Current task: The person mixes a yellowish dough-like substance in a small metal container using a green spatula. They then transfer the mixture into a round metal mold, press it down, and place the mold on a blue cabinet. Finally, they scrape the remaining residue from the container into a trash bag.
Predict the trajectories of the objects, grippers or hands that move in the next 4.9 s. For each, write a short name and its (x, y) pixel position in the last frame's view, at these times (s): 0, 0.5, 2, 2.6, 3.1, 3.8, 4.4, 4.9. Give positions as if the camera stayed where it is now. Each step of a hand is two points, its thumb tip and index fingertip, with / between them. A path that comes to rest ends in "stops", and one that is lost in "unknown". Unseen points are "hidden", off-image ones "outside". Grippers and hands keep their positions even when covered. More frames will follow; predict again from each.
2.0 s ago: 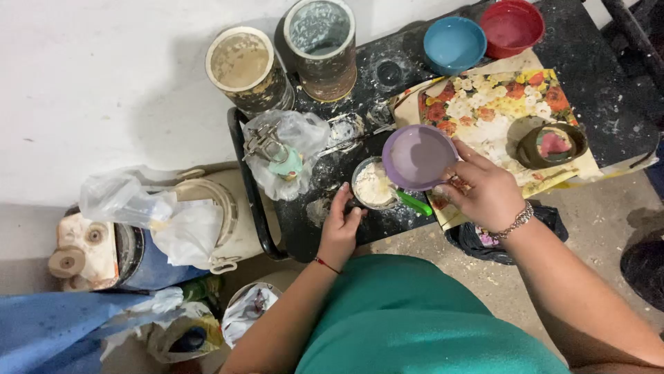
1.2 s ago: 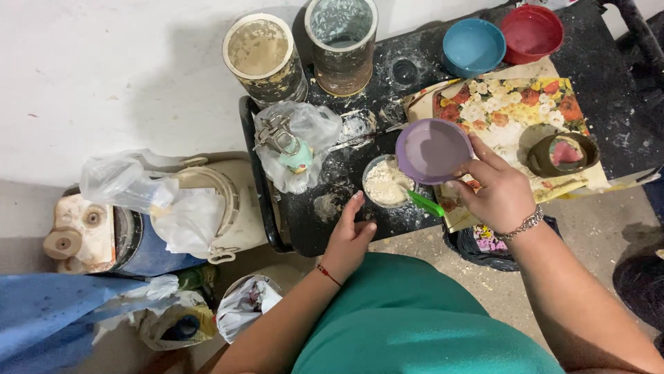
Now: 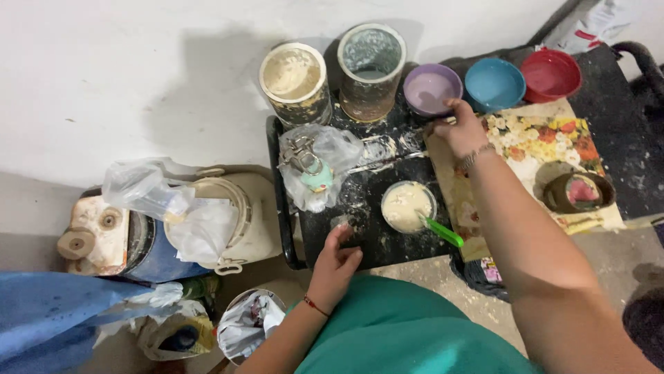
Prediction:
green spatula: (442, 231) (449, 216) (435, 198) (436, 196) (428, 195) (442, 199) (440, 195) (463, 231)
left hand: (358, 252)/(345, 226) (413, 238)/(391, 176) (414, 232)/(396, 185) (414, 232)/(396, 186) (417, 233)/(394, 188) (416, 231)/(397, 186) (415, 234)/(397, 183) (415, 242)/(399, 192)
right hand: (439, 129)/(443, 104) (434, 217)/(430, 205) (421, 205)/(420, 195) (424, 203)/(419, 195) (413, 197)/(410, 195) (425, 204)/(423, 200) (419, 198)/(423, 188) (460, 236)/(455, 224)

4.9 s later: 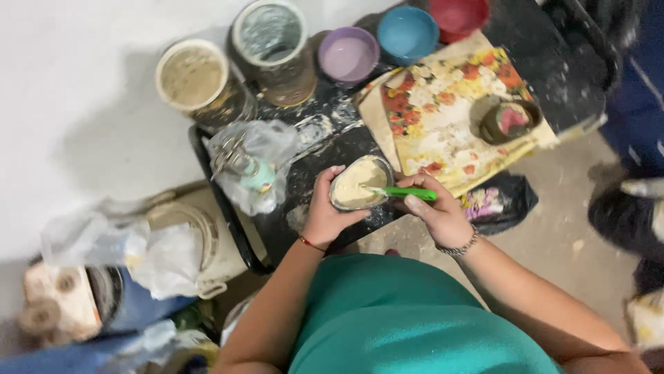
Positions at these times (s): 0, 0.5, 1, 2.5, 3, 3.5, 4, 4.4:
small gray mixing bowl: (361, 183) (443, 201) (572, 192) (616, 169) (535, 166) (342, 185) (336, 186) (334, 185)
green spatula: (406, 192) (484, 234) (623, 222) outside (615, 204) (377, 192) (368, 172) (357, 198)
left hand: (368, 215)/(339, 171) (441, 227)/(430, 178) (565, 213)/(571, 175) (622, 197)/(595, 142) (538, 206)/(509, 132) (358, 216)/(321, 168) (347, 222)/(313, 173) (347, 218)/(317, 171)
right hand: (404, 198)/(399, 186) (471, 249)/(483, 224) (604, 234)/(618, 211) outside (602, 217)/(604, 195) (368, 198)/(368, 186) (358, 178)/(355, 169) (346, 204)/(340, 198)

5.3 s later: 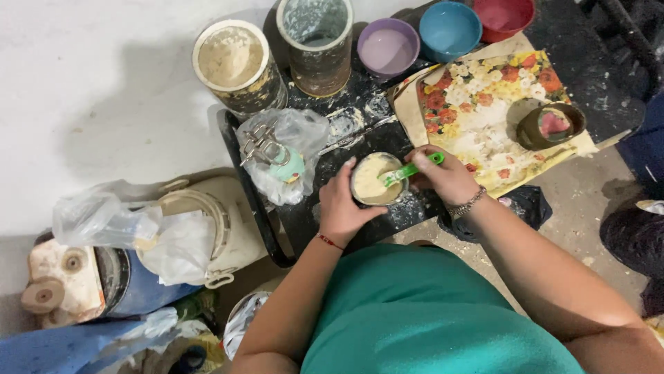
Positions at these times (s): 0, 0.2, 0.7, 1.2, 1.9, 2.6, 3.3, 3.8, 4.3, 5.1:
small gray mixing bowl: (378, 180) (366, 169) (396, 184) (394, 176) (387, 174) (408, 188) (414, 178) (447, 183) (468, 186) (468, 185)
green spatula: (411, 168) (402, 167) (383, 157) (403, 150) (401, 175) (416, 183) (431, 191) (476, 189) (525, 187) (512, 196)
left hand: (387, 213)/(351, 158) (367, 193)/(342, 152) (374, 164)/(389, 155) (368, 162)/(381, 146) (355, 164)/(370, 153) (383, 168)/(401, 163) (388, 160)/(406, 151) (421, 170)/(438, 160) (434, 167)/(458, 157) (443, 167)/(456, 159)
right hand: (416, 156)/(412, 155) (412, 168)/(406, 164) (394, 146)/(396, 140) (433, 139)/(438, 139) (433, 189)/(443, 188) (437, 170)/(445, 183) (458, 190)/(461, 199) (493, 181)/(499, 191) (536, 196)/(528, 192) (545, 201)/(536, 212)

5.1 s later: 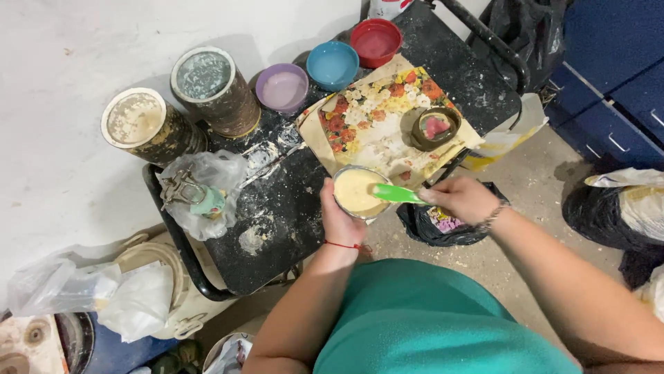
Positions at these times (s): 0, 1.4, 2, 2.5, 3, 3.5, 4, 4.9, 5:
green spatula: (398, 194) (381, 197) (370, 177) (376, 196) (380, 173) (378, 199) (384, 199) (428, 186) (418, 189)
right hand: (422, 193)/(423, 205) (410, 202)/(402, 199) (392, 175)/(397, 183) (394, 195)/(401, 202) (402, 172)/(410, 176) (397, 198)/(405, 200) (403, 197)/(407, 202) (457, 185)/(445, 179) (440, 196)/(435, 186)

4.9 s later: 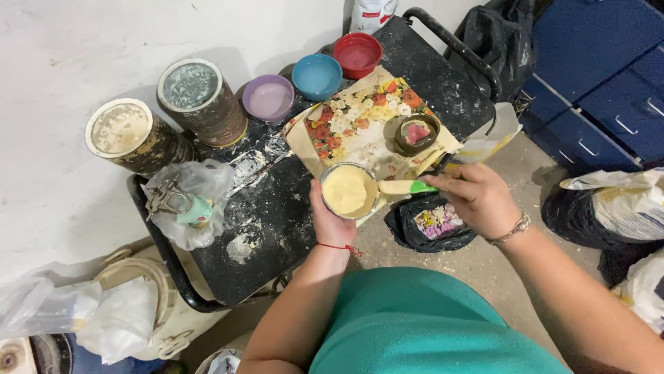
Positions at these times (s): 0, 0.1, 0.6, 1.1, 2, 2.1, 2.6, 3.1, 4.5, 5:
small gray mixing bowl: (349, 191) (356, 191) (352, 192) (357, 196) (342, 186) (343, 186) (373, 207) (365, 194) (401, 182) (423, 184)
green spatula: (411, 187) (402, 190) (416, 178) (387, 176) (369, 208) (368, 205) (369, 183) (384, 179) (440, 163) (516, 168)
left hand: (313, 183)/(332, 172) (323, 179)/(340, 169) (317, 186)/(332, 172) (324, 191)/(332, 172) (315, 187)/(322, 172) (314, 186)/(322, 170) (355, 196)/(358, 181) (341, 182)/(340, 176) (369, 178)/(381, 167) (393, 177)/(406, 166)
right hand: (439, 185)/(427, 179) (423, 196)/(418, 187) (437, 191)/(436, 196) (403, 199)/(403, 189) (388, 229)/(387, 218) (387, 220)/(384, 214) (390, 161)/(387, 161) (413, 180)/(420, 184) (462, 159)/(455, 155) (542, 162)/(526, 161)

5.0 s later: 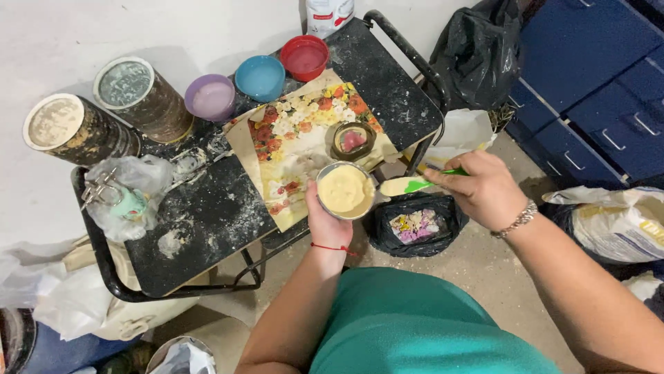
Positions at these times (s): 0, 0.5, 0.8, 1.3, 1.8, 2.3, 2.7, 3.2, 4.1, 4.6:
small gray mixing bowl: (344, 191) (353, 170) (338, 140) (324, 118) (339, 110) (343, 103) (340, 101) (320, 107) (319, 112) (323, 102)
green spatula: (420, 183) (401, 171) (390, 115) (322, 90) (358, 110) (365, 96) (357, 129) (365, 131) (381, 112) (359, 117)
left hand: (311, 183)/(332, 172) (321, 160)/(338, 152) (304, 134)/(321, 124) (308, 103)/(312, 95) (341, 106)/(338, 90) (346, 105)/(341, 87) (338, 99)/(332, 82) (311, 103)/(302, 91) (291, 103)/(308, 96) (294, 94)/(312, 84)
right hand: (445, 178)/(428, 176) (425, 167)/(424, 177) (412, 117)/(412, 114) (350, 82)/(344, 81) (373, 112)/(370, 106) (378, 93)/(372, 88) (369, 140)/(364, 135) (385, 132)/(378, 123) (404, 115)/(390, 108) (367, 139)/(359, 133)

